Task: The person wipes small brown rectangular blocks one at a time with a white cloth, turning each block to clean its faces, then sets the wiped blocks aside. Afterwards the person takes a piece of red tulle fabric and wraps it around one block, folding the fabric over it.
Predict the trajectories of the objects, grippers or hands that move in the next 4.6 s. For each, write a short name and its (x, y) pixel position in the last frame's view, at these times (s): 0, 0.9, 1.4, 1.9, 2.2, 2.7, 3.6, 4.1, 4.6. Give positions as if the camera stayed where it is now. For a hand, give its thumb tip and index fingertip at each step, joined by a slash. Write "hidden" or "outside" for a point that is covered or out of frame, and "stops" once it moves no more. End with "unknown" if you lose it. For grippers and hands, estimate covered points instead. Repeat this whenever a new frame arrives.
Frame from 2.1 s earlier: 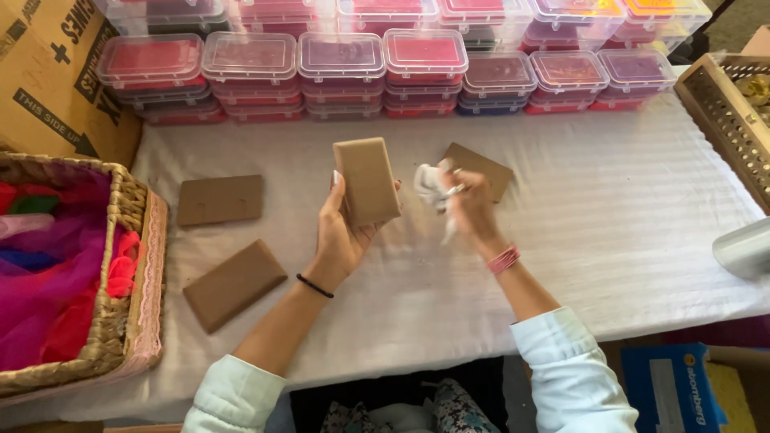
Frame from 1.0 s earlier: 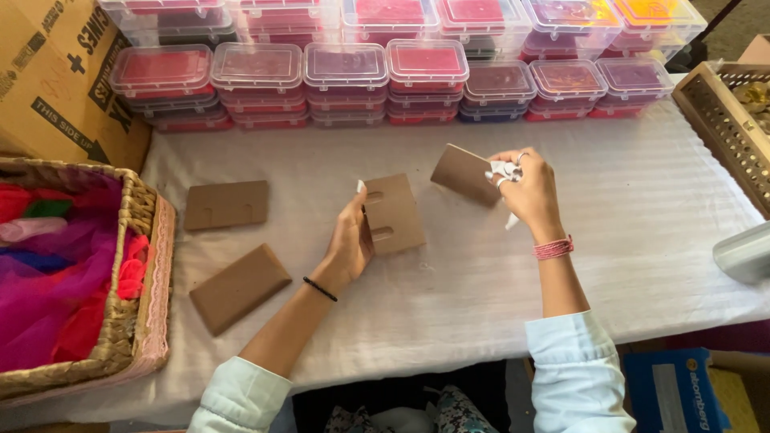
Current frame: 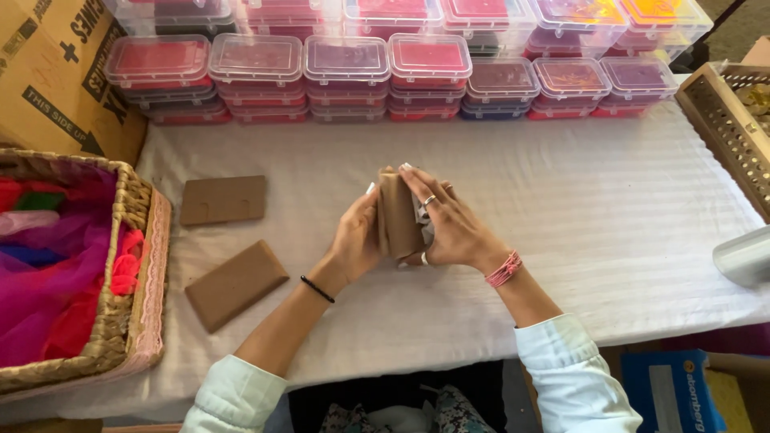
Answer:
brown rectangular block with notches: (385, 216) (394, 213) (367, 177) (368, 179) (373, 179) (361, 187) (394, 196) (379, 190) (369, 179)
brown rectangular block: (399, 215) (402, 212) (373, 173) (374, 177) (379, 177) (366, 183) (401, 193) (385, 189) (375, 178)
white cloth: (423, 216) (449, 191) (392, 200) (400, 211) (406, 214) (440, 186) (443, 195) (414, 205) (415, 210)
left hand: (374, 187)/(402, 182) (400, 207)/(401, 181) (372, 187)/(356, 161) (372, 193)/(361, 168) (365, 189)/(369, 163) (385, 208)/(355, 155) (410, 238)/(386, 164) (395, 207)/(377, 163) (396, 206)/(362, 163)
right hand: (403, 267)/(405, 169) (443, 222)/(448, 151) (414, 227)/(391, 195) (390, 239)/(394, 210) (398, 231)/(403, 220) (429, 207)/(434, 182) (438, 204)/(446, 186) (426, 214)/(414, 194) (395, 230)/(406, 192)

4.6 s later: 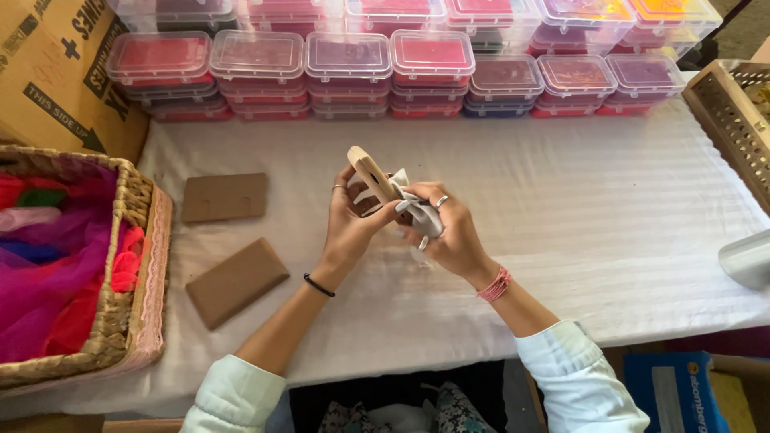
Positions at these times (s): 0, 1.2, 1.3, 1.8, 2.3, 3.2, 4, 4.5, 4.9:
brown rectangular block with notches: (371, 178) (385, 194) (391, 193) hidden hidden hidden hidden hidden hidden
brown rectangular block: (377, 177) (390, 188) (398, 186) (464, 171) (490, 197) stops
white cloth: (416, 209) (440, 223) (449, 214) (501, 202) (445, 215) (401, 266) (301, 291) stops
red tulle piece: hidden hidden hidden hidden hidden outside outside (127, 206) (419, 243)
left hand: (397, 205)/(363, 161) (407, 218)/(381, 164) (407, 216)/(375, 158) (357, 175)/(343, 158) (400, 191)/(381, 146) outside outside unknown
right hand: (396, 229)/(408, 191) (415, 240)/(409, 195) (425, 232)/(421, 188) (471, 210)/(499, 167) (437, 210)/(462, 179) (404, 239)/(417, 228) (376, 296)/(363, 261) (373, 280)/(365, 248) (434, 240)/(419, 194)

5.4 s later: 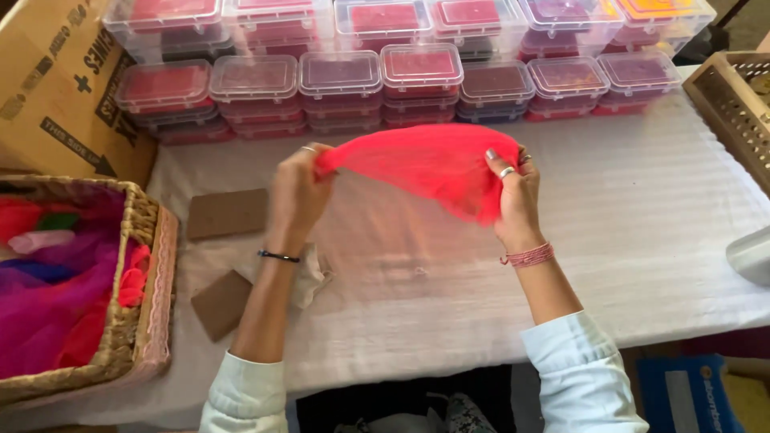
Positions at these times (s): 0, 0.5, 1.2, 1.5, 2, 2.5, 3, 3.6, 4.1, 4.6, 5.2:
red tulle piece: (427, 166) (437, 169) (433, 170) (406, 197) (417, 221) (400, 220) (383, 220) (383, 206) (389, 210) (383, 229) (387, 231)
left hand: (333, 164)/(334, 149) (400, 228)/(374, 246) (399, 189)/(404, 166) (376, 179)/(390, 185) (398, 209)/(400, 199) (343, 189)/(325, 160) (350, 191)/(297, 162) (325, 173)/(295, 148) (402, 262)/(393, 242) (425, 289)/(423, 274) (407, 245)/(384, 188)
right hand: (492, 150)/(496, 147) (528, 142)/(498, 139) (506, 176)/(470, 140) (473, 177)/(518, 116) (485, 166)/(472, 193) (464, 176)/(475, 155) (421, 216)/(420, 180) (442, 268)/(443, 264) (444, 202)/(449, 196) (454, 173)/(458, 172) (456, 205)/(464, 163)

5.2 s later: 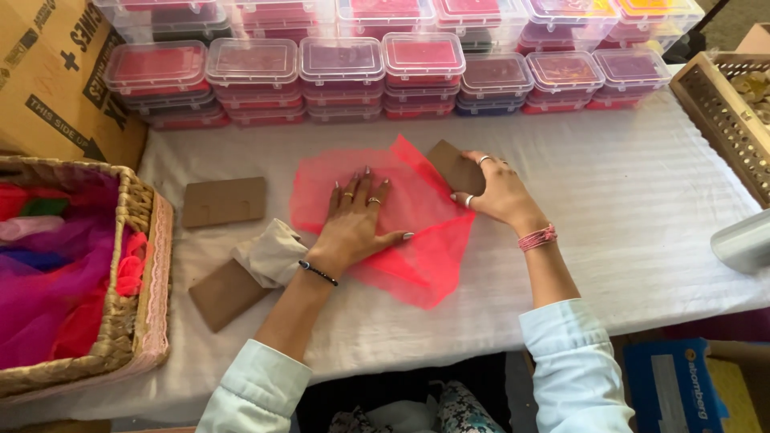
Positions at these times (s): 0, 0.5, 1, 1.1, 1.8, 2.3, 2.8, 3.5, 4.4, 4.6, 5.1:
brown rectangular block: (457, 168) (483, 143) (382, 215) (383, 212) (396, 194) (401, 188) (401, 189) (403, 188) (404, 205) stops
red tulle piece: (387, 223) (387, 223) (387, 223) (387, 223) (398, 209) (402, 216) (404, 215) (398, 220) (398, 220) (398, 220) (405, 219)
left hand: (406, 238)/(382, 179) (404, 236)/(381, 177) (328, 177)/(295, 153) (324, 184)/(291, 159) (330, 149)/(323, 151) (400, 222)/(380, 220) (380, 287)/(382, 240) (355, 282)/(361, 276) (330, 147)/(310, 123) (394, 252)/(389, 227) (348, 297)/(358, 283)
right hand: (456, 197)/(465, 154) (472, 175)/(506, 128) (397, 241)/(384, 184) (399, 234)/(388, 177) (477, 160)/(475, 160) (419, 187)/(422, 169) (409, 214)/(416, 166) (411, 211)/(419, 166) (417, 223)/(410, 169) (444, 247)/(429, 212) (481, 283)/(480, 277)

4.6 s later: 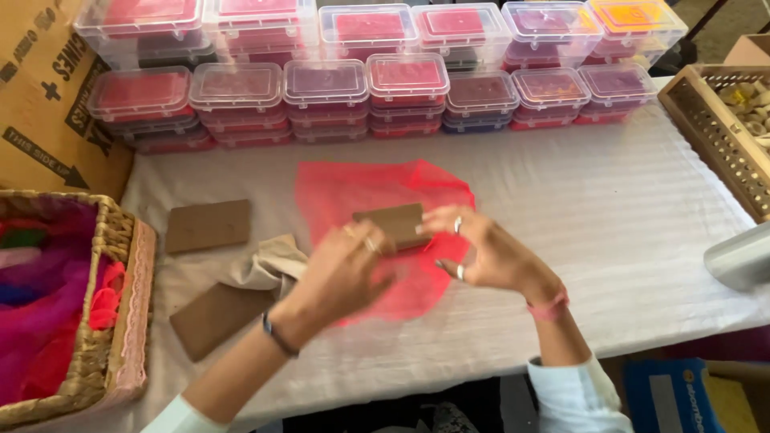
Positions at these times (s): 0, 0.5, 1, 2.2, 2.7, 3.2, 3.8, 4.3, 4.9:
brown rectangular block: (392, 226) (392, 226) (392, 226) (398, 237) (408, 235) stops
red tulle piece: (385, 235) (398, 235) (400, 242) (398, 227) (398, 216) (394, 213) (395, 211) stops
left hand: (387, 269)/(382, 244) (341, 314)/(351, 301) (360, 325)/(361, 302) (391, 298)/(391, 290) (384, 239)/(379, 236) (372, 224)/(366, 214) (336, 221)/(354, 209) (355, 215)/(347, 216) (341, 202)/(346, 210)
right hand: (438, 263)/(422, 228) (477, 299)/(476, 292) (452, 260)/(461, 243) (415, 268)/(392, 213) (424, 260)/(410, 205) (445, 206)/(446, 206) (457, 194)/(453, 187) (463, 204)/(447, 198) (437, 207)/(452, 208)

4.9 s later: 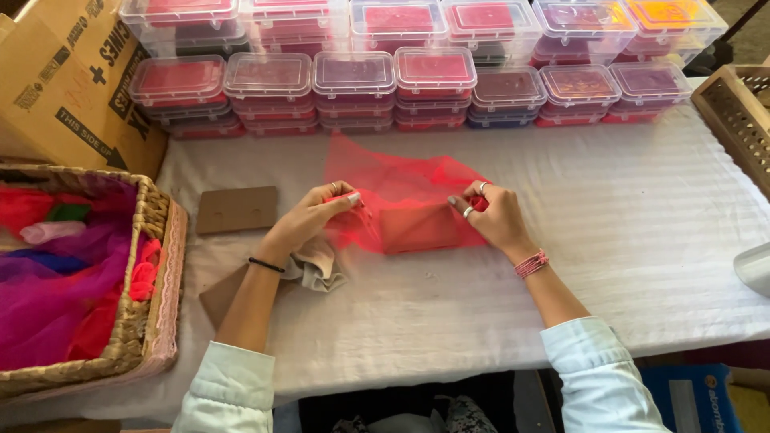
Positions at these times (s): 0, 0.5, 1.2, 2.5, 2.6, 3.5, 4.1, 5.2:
red tulle piece: (405, 202) (405, 203) (411, 203) (416, 201) (415, 202) (409, 204) (402, 218) (419, 231)
left hand: (355, 196)/(360, 204) (331, 198)/(316, 195) (432, 249)/(427, 203) (435, 260)/(425, 205) (435, 260)/(425, 204) (436, 262)/(424, 204) (428, 261)/(405, 188) (419, 268)/(412, 230)
right hand: (450, 203)/(464, 205) (453, 197)/(465, 201) (471, 190)/(483, 188) (436, 149)/(440, 141) (426, 159)/(435, 144) (441, 194)/(440, 182) (442, 254)/(433, 232) (449, 260)/(426, 234)

